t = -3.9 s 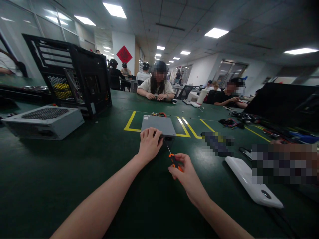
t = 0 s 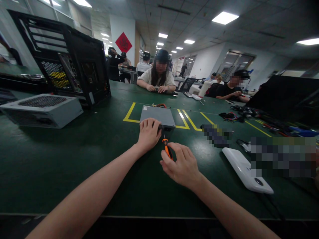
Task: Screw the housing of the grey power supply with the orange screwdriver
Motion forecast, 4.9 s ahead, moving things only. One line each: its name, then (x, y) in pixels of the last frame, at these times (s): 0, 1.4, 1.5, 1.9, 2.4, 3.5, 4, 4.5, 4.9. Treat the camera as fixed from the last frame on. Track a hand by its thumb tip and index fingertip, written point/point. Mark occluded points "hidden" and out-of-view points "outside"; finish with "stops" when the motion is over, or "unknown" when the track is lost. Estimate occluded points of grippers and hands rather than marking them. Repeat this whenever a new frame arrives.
orange and black screwdriver: (166, 147) (171, 146) (173, 147) (175, 145) (173, 147) (174, 144) stops
right hand: (163, 160)/(161, 152) (170, 157)/(166, 152) (168, 157)/(167, 153) (172, 154)/(169, 148) (170, 156)/(167, 150) (173, 153)/(171, 148) (175, 151)/(173, 146) (172, 153)/(171, 148) (173, 152)/(172, 144)

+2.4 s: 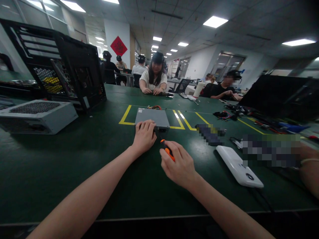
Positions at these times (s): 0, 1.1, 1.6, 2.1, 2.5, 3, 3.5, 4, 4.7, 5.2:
orange and black screwdriver: (166, 147) (167, 145) (169, 144) (168, 143) (167, 144) (167, 145) (170, 144) (172, 143) (188, 141) (168, 133)
left hand: (154, 132)/(157, 126) (154, 132)/(156, 126) (155, 132)/(156, 126) (155, 132)/(156, 126) (155, 131)/(156, 126) (155, 131)/(156, 125) (155, 130)/(155, 125) (156, 131)/(156, 125) (143, 126)/(146, 120) (145, 143)/(150, 140)
right hand: (163, 156)/(160, 150) (166, 153)/(164, 148) (168, 152)/(166, 146) (165, 153)/(164, 148) (166, 152)/(165, 144) (166, 151)/(165, 145) (170, 148)/(172, 141) (170, 147)/(174, 141) (186, 141)/(196, 133) (165, 131)/(170, 118)

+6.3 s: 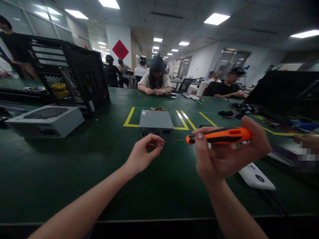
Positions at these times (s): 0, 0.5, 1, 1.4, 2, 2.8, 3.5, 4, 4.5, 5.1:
orange and black screwdriver: (209, 137) (210, 149) (209, 150) (203, 152) (186, 153) (174, 175) (181, 158) (180, 158) (179, 159) (176, 156)
small screw: (165, 142) (164, 147) (164, 148) (162, 148) (159, 147) hidden hidden hidden hidden hidden
left hand: (161, 147)/(163, 143) (162, 150)/(167, 146) (162, 151)/(166, 143) (161, 151)/(165, 143) (157, 149)/(165, 142) (156, 153)/(168, 149) (154, 149)/(159, 142) (154, 149)/(159, 143) (167, 146)/(169, 144) (168, 141)/(169, 136)
right hand: (198, 136)/(243, 120) (198, 145)/(239, 132) (198, 145)/(238, 132) (191, 149)/(235, 139) (182, 156)/(190, 144) (171, 167)/(169, 164) (181, 153)/(181, 151) (177, 156)/(178, 153) (176, 155)/(177, 156) (177, 153)/(172, 153)

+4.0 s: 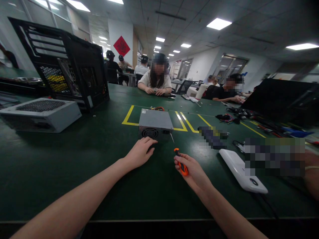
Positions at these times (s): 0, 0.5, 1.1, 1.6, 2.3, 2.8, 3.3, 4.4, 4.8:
left hand: (153, 149)/(158, 143) (166, 146)/(168, 144) (167, 142)/(168, 136) (166, 143)/(168, 134) stops
right hand: (176, 157)/(177, 154) (175, 156)/(176, 156) (176, 154)/(171, 154) (175, 153)/(171, 154) (175, 153)/(172, 154) (175, 151)/(170, 152) (175, 151)/(173, 153) (178, 149)/(175, 151) (176, 149)/(175, 152)

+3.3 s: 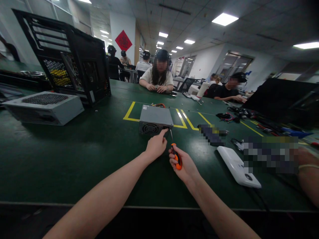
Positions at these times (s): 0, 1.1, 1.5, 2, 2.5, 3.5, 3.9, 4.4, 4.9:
left hand: (164, 139)/(168, 130) (165, 138)/(168, 129) (165, 139)/(168, 130) (165, 139)/(168, 130) (163, 130)/(165, 122) stops

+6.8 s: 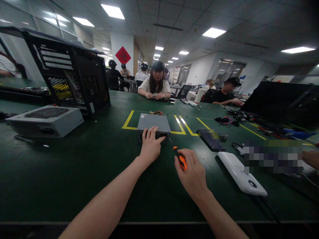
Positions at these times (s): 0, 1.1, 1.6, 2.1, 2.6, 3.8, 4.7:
orange and black screwdriver: (179, 155) (179, 152) (178, 155) (178, 154) (180, 156) (170, 156) (169, 156)
left hand: (158, 142)/(165, 137) (159, 141)/(165, 137) (160, 141)/(166, 137) (160, 143)/(167, 138) (160, 142)/(167, 137) (158, 145)/(161, 146) (156, 136)/(159, 129)
right hand: (178, 158)/(176, 150) (178, 158)/(178, 150) (176, 158)/(176, 156) (174, 157)/(176, 150) (177, 157)/(176, 156) (168, 159)/(166, 158) (166, 160)/(166, 152)

